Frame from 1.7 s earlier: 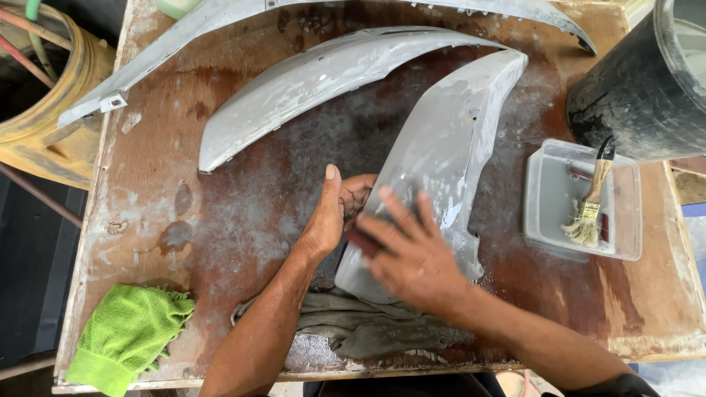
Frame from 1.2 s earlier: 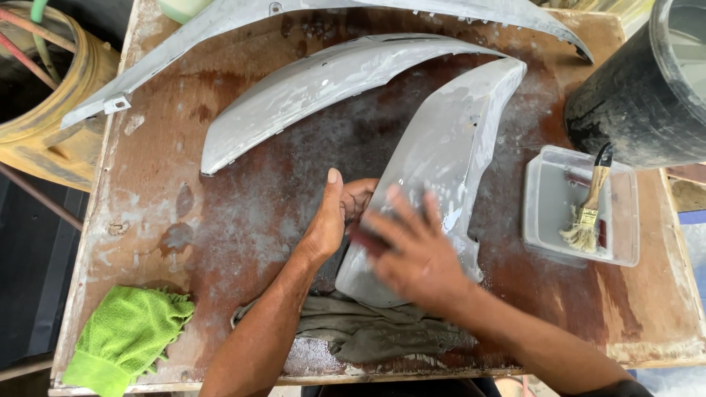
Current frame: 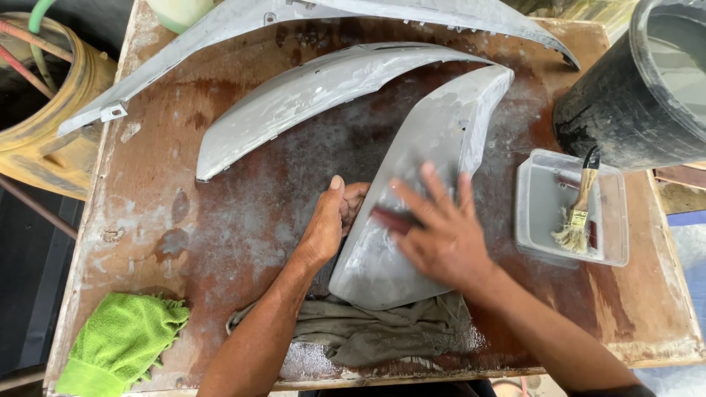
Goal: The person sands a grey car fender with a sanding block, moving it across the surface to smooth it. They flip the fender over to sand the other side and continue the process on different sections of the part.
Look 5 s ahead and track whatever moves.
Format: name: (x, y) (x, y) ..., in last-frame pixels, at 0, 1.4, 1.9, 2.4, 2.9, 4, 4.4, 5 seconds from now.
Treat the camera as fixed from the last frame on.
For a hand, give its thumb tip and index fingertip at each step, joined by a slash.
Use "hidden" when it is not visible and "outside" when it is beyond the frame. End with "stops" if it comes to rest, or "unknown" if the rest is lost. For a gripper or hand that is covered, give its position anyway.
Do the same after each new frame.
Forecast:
maroon sanding block: (394, 221) (411, 217) (420, 206) (410, 199) (401, 189) (392, 215) (385, 233) (357, 280)
right hand: (392, 226)/(387, 223) (406, 221)/(407, 215) (417, 214)/(419, 216) (409, 208)/(413, 212) (397, 196)/(408, 215) (394, 226)/(391, 220) (378, 243)/(374, 238) (357, 289)/(338, 269)

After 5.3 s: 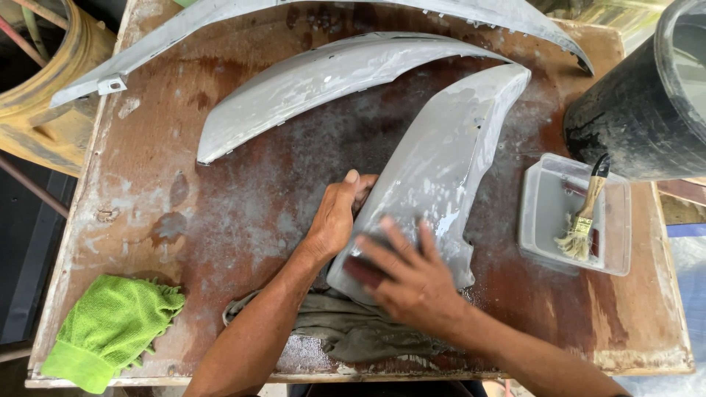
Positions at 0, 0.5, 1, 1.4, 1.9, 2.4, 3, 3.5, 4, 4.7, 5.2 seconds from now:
maroon sanding block: (366, 271) (433, 236) (553, 191) (554, 195) (572, 180) (413, 245) (383, 276) (377, 275) (380, 264) (369, 283) (361, 289)
left hand: (349, 175)/(388, 186) (400, 203)/(407, 171) (501, 249)/(505, 212) (567, 237)/(535, 216) (541, 229)/(535, 206) (390, 168)/(386, 132) (382, 165)/(390, 151) stops
right hand: (364, 279)/(349, 260) (430, 249)/(426, 240) (541, 207)/(544, 206) (546, 213)/(547, 206) (557, 197)/(569, 207) (406, 263)/(393, 236) (386, 290)/(370, 270) (375, 283)/(357, 266) (381, 269)/(365, 262) (368, 294)/(349, 273) (368, 302)/(348, 282)

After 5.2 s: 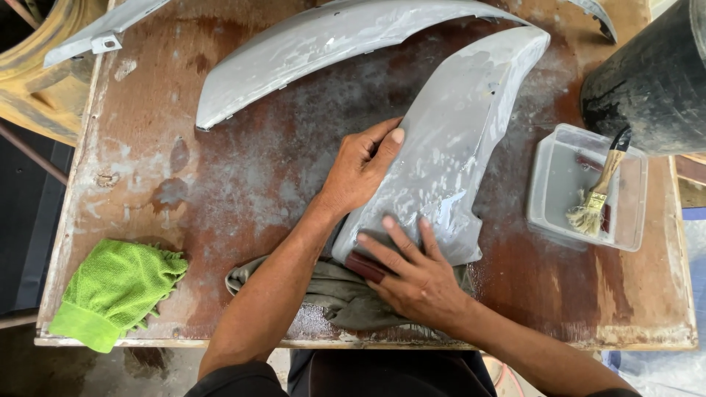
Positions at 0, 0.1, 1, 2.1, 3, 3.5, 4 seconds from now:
maroon sanding block: (368, 268) (371, 259) (372, 243) (402, 208) (397, 243) (389, 275) (391, 279)
right hand: (376, 281)/(356, 261) (370, 266)/(354, 249) (374, 253)/(377, 252) (395, 221)/(398, 206) (398, 256)/(383, 235) (391, 283)/(369, 268) (401, 287)/(378, 277)

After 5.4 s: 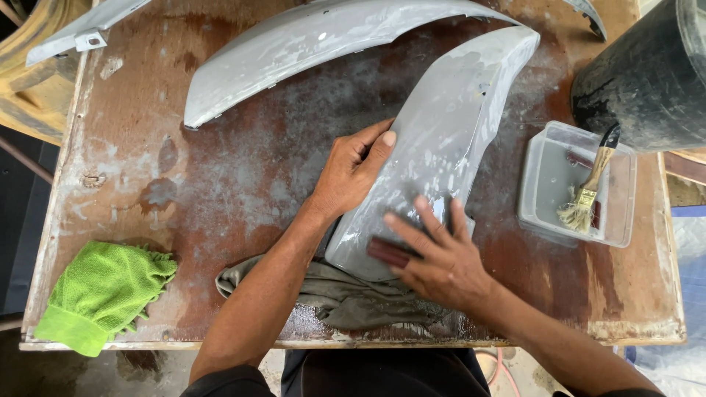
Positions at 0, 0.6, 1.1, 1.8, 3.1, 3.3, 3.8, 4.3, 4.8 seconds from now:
maroon sanding block: (390, 253) (404, 220) (419, 199) (393, 250) (382, 251) (408, 204) (410, 208) (432, 221) (446, 214)
left hand: (389, 140)/(402, 123) (390, 141)/(403, 124) (392, 141)/(405, 123) (391, 142)/(405, 125) (390, 140)/(404, 124) (389, 139)/(405, 123) (391, 140)/(406, 125) (400, 149)/(403, 120) (402, 240)/(381, 139)
right hand: (390, 262)/(382, 247) (404, 230)/(404, 220) (421, 209)/(416, 197) (399, 261)/(391, 251) (385, 260)/(380, 251) (411, 214)/(402, 201) (415, 218)/(404, 202) (429, 236)/(428, 225) (446, 229)/(440, 219)

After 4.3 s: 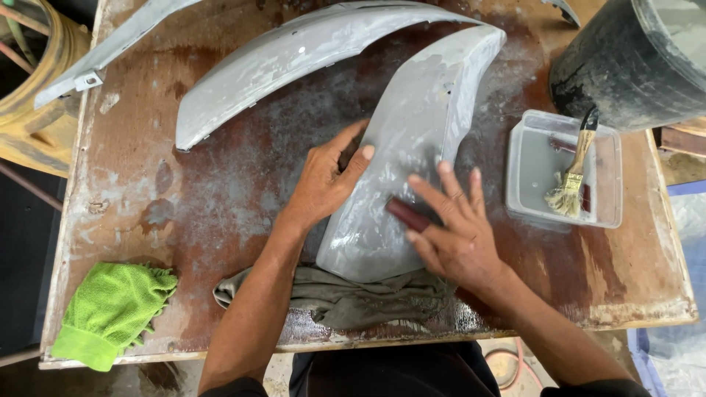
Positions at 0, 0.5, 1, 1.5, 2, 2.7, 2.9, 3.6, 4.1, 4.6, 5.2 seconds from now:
grey car fender panel: (408, 151) (405, 141) (400, 138) (405, 136) (387, 139) (387, 139) (387, 139) (394, 141) (396, 146) stops
maroon sanding block: (409, 215) (421, 206) (424, 209) (439, 207) (549, 159) (534, 147) (533, 156) (421, 172) (423, 201) (426, 225) (436, 243)
left hand: (368, 148)/(369, 121) (379, 235)/(349, 141) (373, 225)/(340, 131) (401, 224)/(397, 149) (493, 213)/(502, 177) (536, 188)/(505, 200) (537, 190)/(502, 206) (384, 140)/(378, 92) (397, 156)/(385, 104) (402, 162)/(390, 109) (408, 173)/(392, 114)
right hand: (406, 229)/(407, 220) (421, 221)/(417, 213) (424, 223)/(417, 212) (438, 219)/(427, 210) (541, 174)/(539, 177) (529, 173)/(537, 161) (535, 183)/(542, 170) (422, 187)/(421, 187) (424, 213)/(422, 202) (421, 234)/(418, 228) (438, 248)/(424, 232)

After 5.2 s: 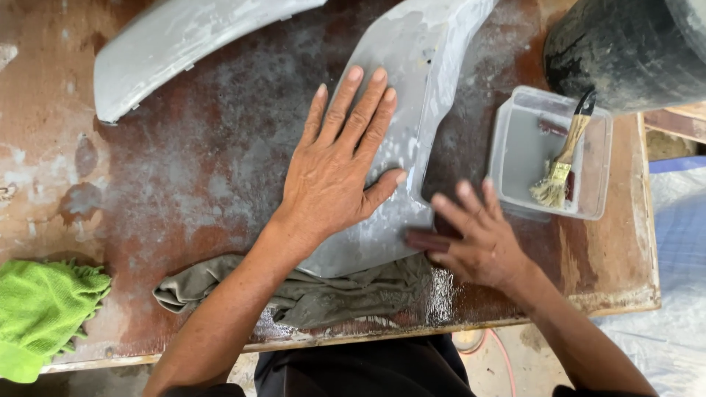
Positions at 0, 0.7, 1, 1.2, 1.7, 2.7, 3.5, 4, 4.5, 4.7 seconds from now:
maroon sanding block: (428, 240) (430, 252) (433, 243) (428, 246) (428, 229) (420, 210) (405, 261) (407, 264) (394, 270) (395, 266)
right hand: (429, 245)/(416, 230) (436, 261)/(420, 246) (433, 249)/(417, 237) (429, 251)/(414, 239) (426, 240)/(413, 224) (422, 224)/(408, 207) (409, 269)/(394, 259) (416, 269)/(395, 262) (411, 273)/(385, 269) (405, 271)/(384, 265)

